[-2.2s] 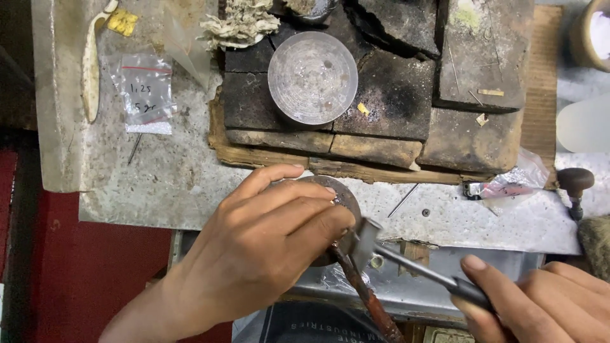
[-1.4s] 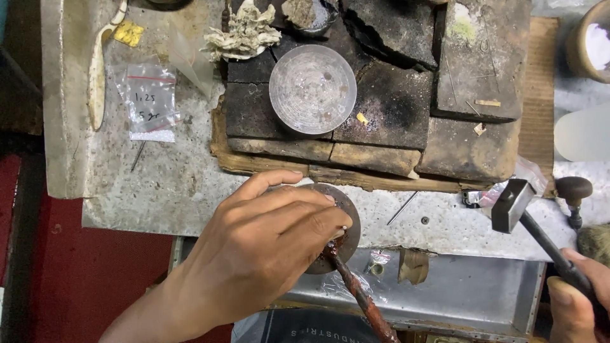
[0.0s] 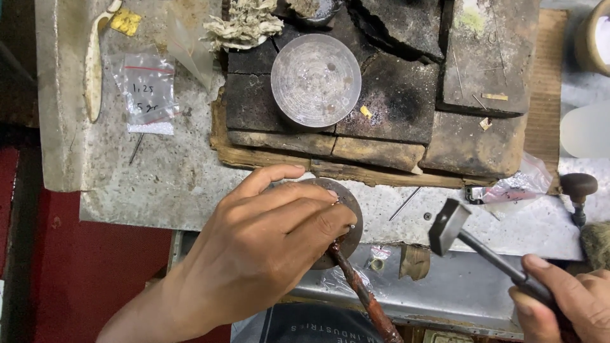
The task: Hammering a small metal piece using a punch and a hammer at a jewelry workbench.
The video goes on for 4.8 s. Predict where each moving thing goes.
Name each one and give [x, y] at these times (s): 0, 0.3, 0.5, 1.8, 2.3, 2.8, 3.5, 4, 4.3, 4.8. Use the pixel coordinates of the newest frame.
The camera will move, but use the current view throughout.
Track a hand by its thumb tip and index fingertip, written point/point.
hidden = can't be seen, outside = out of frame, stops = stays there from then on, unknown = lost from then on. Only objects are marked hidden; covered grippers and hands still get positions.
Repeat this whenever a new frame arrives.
small steel hammer with dark handle: [488, 254] [458, 263] [439, 267] [421, 265] [464, 268] [461, 263] [457, 261] [454, 261] [451, 260] [444, 268]
right hand: [522, 296]/[531, 254] [502, 296]/[510, 255] [483, 299]/[493, 255] [473, 301]/[479, 254] [509, 300]/[515, 257] [505, 296]/[514, 257] [501, 297]/[509, 253] [499, 294]/[508, 253] [494, 294]/[507, 254] [491, 309]/[498, 253]

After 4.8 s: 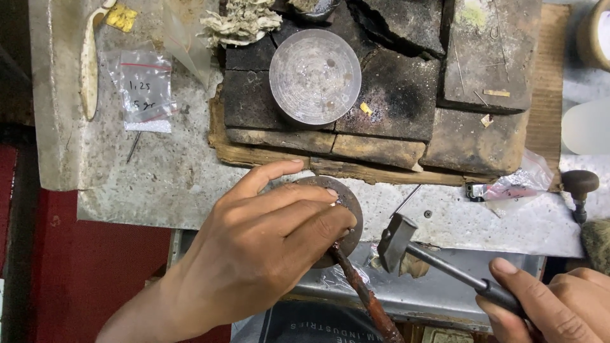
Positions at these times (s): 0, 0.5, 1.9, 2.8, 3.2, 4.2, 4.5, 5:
small steel hammer with dark handle: [444, 267] [416, 263] [488, 260] [476, 258] [463, 262] [439, 286] [415, 263] [454, 275]
thin metal punch: [351, 229] [351, 230] [336, 223] [346, 226] [349, 227] [355, 233] [354, 229] [348, 230]
right hand: [491, 307]/[498, 252] [469, 304]/[479, 256] [525, 295]/[534, 254] [515, 295]/[525, 254] [506, 295]/[514, 256] [476, 306]/[486, 260] [466, 303]/[474, 255] [493, 298]/[490, 293]

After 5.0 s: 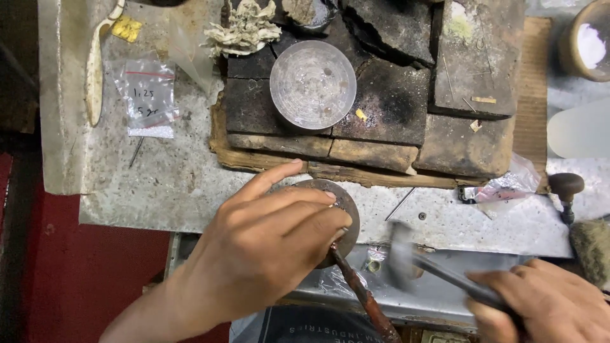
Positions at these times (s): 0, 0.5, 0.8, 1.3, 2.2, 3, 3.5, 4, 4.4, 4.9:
small steel hammer with dark handle: [448, 275] [414, 322] [372, 325] [466, 272] [535, 259] [547, 260] [543, 258] [531, 264] [512, 264] [458, 268]
thin metal punch: [344, 229] hidden hidden hidden [323, 238] [326, 230] [330, 228] [332, 228] [333, 229] [340, 234]
reddish shellac stick with mounted metal piece: [356, 285] [352, 278] [324, 279] [304, 287] stops
left hand: [336, 227]/[342, 222] [299, 230]/[311, 222] [307, 228]/[319, 219] [308, 240]/[321, 235] [317, 232]/[327, 233] [322, 230]/[333, 228] stops
right hand: [485, 297]/[482, 292] [424, 338]/[414, 327] [326, 307]/[337, 328] [471, 292]/[457, 254] [548, 249]/[538, 270] [554, 263]/[557, 292] [545, 293]/[532, 257] [540, 287]/[538, 253] [526, 287]/[530, 253] [487, 291]/[488, 248]

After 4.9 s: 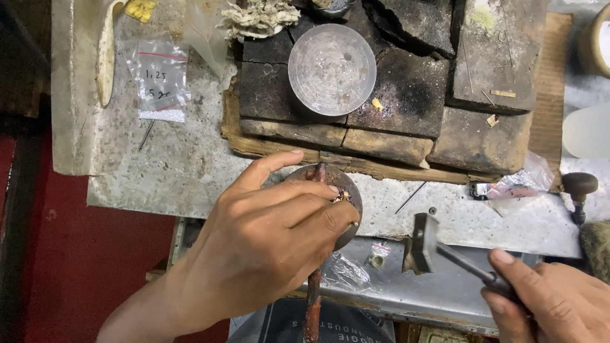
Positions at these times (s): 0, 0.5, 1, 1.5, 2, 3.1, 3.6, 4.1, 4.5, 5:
small steel hammer with dark handle: [467, 265] [454, 270] [454, 268] [448, 267] [440, 270] [422, 276] [443, 275] [450, 264] [444, 264] [439, 263]
right hand: [495, 289]/[499, 245] [490, 294]/[491, 250] [489, 292]/[489, 248] [483, 291]/[487, 248] [482, 295]/[483, 250] [468, 307]/[470, 254] [478, 306]/[485, 253] [488, 296]/[497, 250] [482, 291]/[489, 251] [476, 292]/[482, 249]

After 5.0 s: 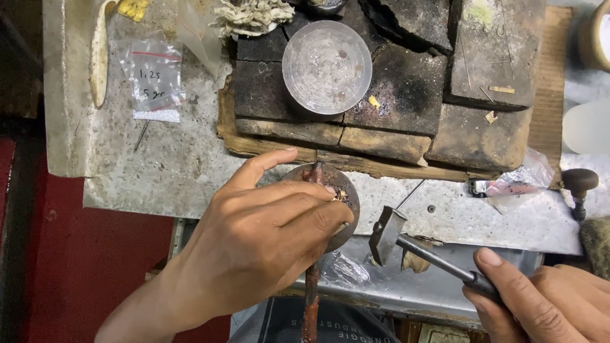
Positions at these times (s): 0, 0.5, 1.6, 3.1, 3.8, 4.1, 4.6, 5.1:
small steel hammer with dark handle: [438, 262] [437, 295] [450, 265] [440, 290] [427, 280] [451, 274] [490, 255] [491, 255]
left hand: [335, 219]/[343, 220] [336, 218]/[341, 224] [334, 224]/[342, 216] [335, 222]/[344, 223] [346, 224]/[345, 223] [340, 224]/[342, 222] stops
right hand: [477, 291]/[483, 248] [470, 304]/[479, 262] [487, 298]/[499, 250] [480, 301]/[490, 266] [455, 294]/[463, 252] [488, 306]/[496, 252] [519, 287]/[530, 241] [519, 288]/[531, 243]

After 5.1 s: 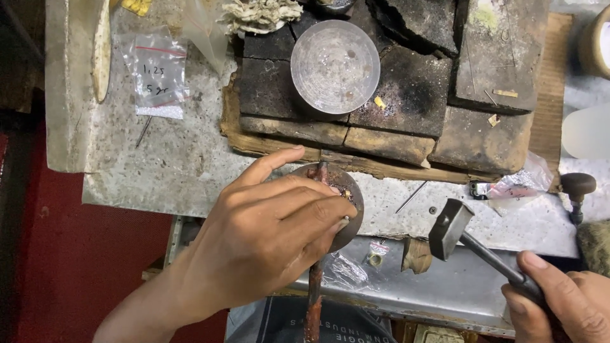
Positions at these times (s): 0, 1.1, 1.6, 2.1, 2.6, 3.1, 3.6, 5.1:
small steel hammer with dark handle: [490, 257] [489, 254] [481, 256] [451, 263] [419, 260] [435, 281] [472, 274] [426, 275]
thin metal punch: [346, 218] [346, 217] [347, 217] [356, 224] [358, 224] [359, 229] [346, 219] [354, 229]
right hand: [517, 290]/[530, 245] [517, 290]/[530, 244] [509, 287]/[522, 245] [487, 292]/[497, 250] [465, 291]/[471, 252] [464, 299]/[473, 256] [507, 308]/[525, 256] [473, 304]/[482, 262]

